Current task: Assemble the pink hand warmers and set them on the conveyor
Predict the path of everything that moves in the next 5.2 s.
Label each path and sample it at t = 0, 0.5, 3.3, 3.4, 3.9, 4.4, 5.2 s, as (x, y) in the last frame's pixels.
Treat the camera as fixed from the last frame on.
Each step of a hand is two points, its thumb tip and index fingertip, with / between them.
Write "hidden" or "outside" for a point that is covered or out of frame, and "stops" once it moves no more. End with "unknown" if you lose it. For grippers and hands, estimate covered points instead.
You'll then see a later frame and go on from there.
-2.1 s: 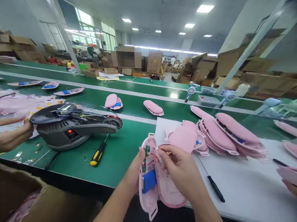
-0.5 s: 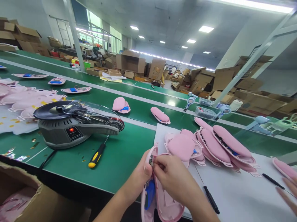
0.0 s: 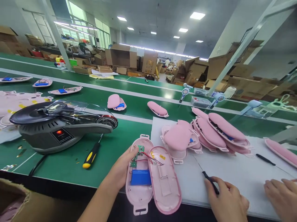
pink hand warmer: (152, 176) (152, 176) (149, 164) (150, 164) (153, 165) stops
black screwdriver: (208, 179) (186, 185) (211, 177) stops
left hand: (142, 149)/(144, 144) (145, 161)/(143, 143) (149, 151)/(140, 137) (148, 147)/(142, 135) (151, 153)/(146, 134) (140, 158)/(143, 133) (141, 154)/(143, 134)
right hand: (208, 180)/(210, 180) (182, 185)/(176, 180) unknown

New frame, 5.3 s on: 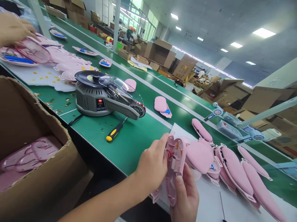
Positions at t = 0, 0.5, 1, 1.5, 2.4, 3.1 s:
pink hand warmer: (169, 169) (170, 171) (188, 174) (168, 165) (168, 209) (167, 180)
left hand: (161, 153)/(167, 135) (176, 162)/(174, 142) (181, 176)/(183, 156) (181, 161)/(183, 147) (194, 167)/(200, 196) (166, 182)/(177, 174)

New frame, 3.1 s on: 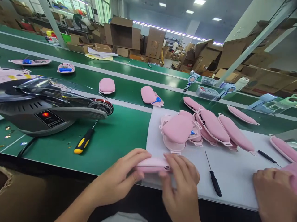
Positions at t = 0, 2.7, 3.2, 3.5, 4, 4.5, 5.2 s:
pink hand warmer: (152, 165) (190, 98) stops
pink hand warmer: (151, 96) (159, 97) (166, 95) (145, 83) (139, 159) (137, 160) (140, 169)
right hand: (164, 170)/(163, 157) (157, 98)/(159, 96) (162, 94)/(164, 92) (140, 101)/(149, 81) (159, 155)/(161, 145) (152, 157)/(144, 151) (145, 147)/(135, 153)

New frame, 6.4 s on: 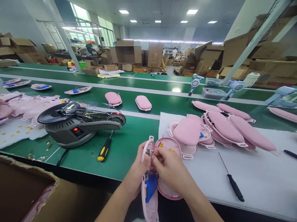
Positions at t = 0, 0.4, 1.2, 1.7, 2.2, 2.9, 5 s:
left hand: (146, 151)/(153, 141) (145, 147)/(156, 141) (146, 149)/(153, 142) (144, 150)/(157, 144) (145, 156)/(157, 145) (140, 156)/(156, 144) (155, 156)/(160, 144)
right hand: (153, 158)/(154, 165) (159, 149)/(156, 156) (164, 137)/(162, 139) (157, 159)/(155, 162) (159, 168)/(156, 171) (160, 166)/(161, 174) (162, 183)/(167, 181)

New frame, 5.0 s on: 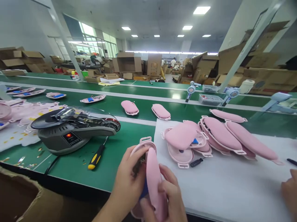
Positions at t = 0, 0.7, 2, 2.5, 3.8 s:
pink hand warmer: (149, 181) (156, 173) hidden (140, 177) (167, 175)
left hand: (146, 164)/(151, 151) (147, 157)/(158, 153) unknown
right hand: (152, 196)/(157, 192) (160, 176)/(164, 161) unknown

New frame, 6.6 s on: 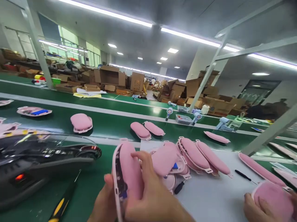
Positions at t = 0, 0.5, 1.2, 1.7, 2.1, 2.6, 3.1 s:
pink hand warmer: (128, 176) (136, 214) (139, 216) outside (145, 221) stops
right hand: (130, 196)/(134, 152) (157, 204)/(153, 186) (143, 204)/(133, 210) (143, 196)/(140, 205) (144, 197)/(142, 202) (141, 193)/(140, 204) (144, 178)/(143, 185)

